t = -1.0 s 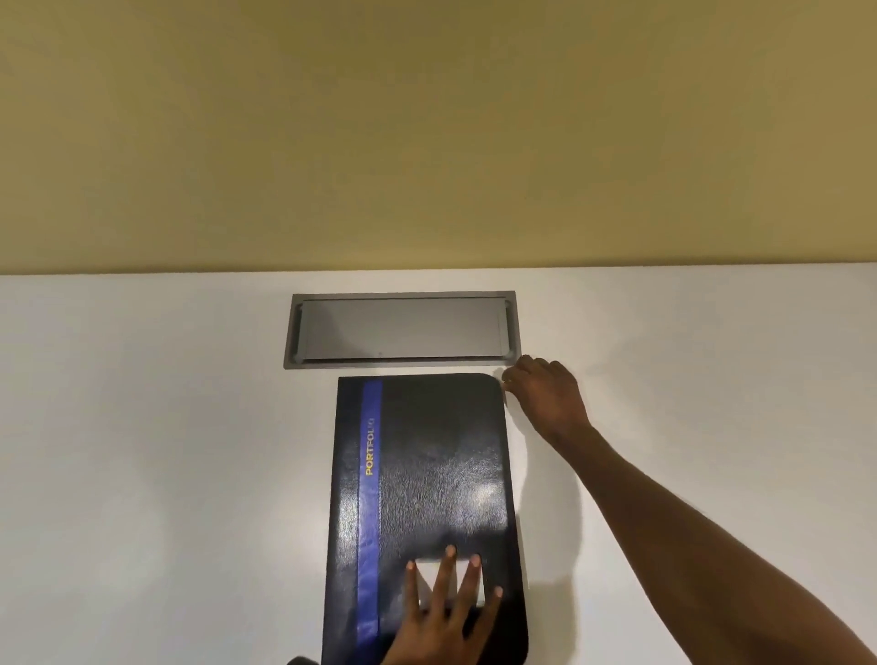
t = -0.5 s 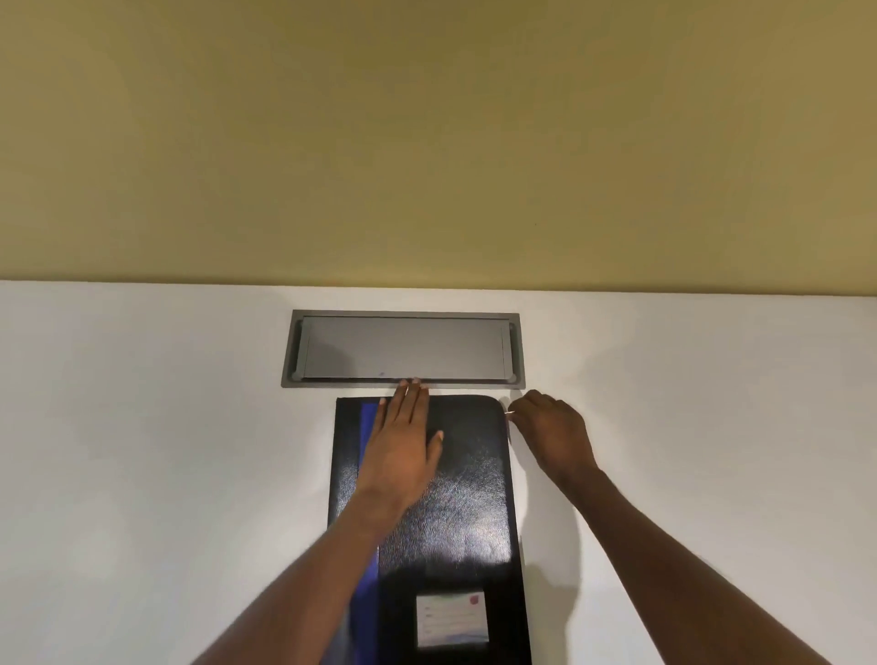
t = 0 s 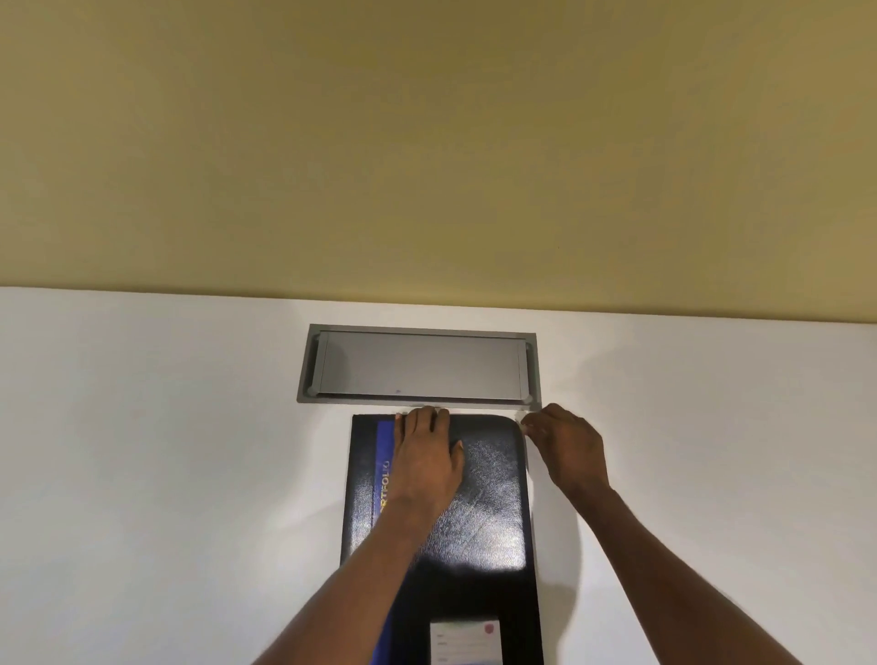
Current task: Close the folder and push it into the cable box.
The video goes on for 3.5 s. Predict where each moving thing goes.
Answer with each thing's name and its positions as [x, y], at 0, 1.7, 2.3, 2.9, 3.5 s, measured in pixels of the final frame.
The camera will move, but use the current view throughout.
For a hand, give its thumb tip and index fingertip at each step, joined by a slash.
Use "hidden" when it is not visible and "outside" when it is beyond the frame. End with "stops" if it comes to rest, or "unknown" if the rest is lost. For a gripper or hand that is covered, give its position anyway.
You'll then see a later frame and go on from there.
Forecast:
black portfolio folder with blue stripe: [440, 555] [440, 555] [440, 555] [436, 570] [391, 464]
left hand: [457, 436]/[443, 404] [437, 462]/[434, 426] [385, 555]/[336, 499] [379, 582]/[359, 567] [330, 479]/[317, 467]
right hand: [529, 427]/[527, 429] [399, 390]/[388, 373] [484, 562]/[529, 517] [497, 608]/[516, 572] [442, 486]/[467, 462]

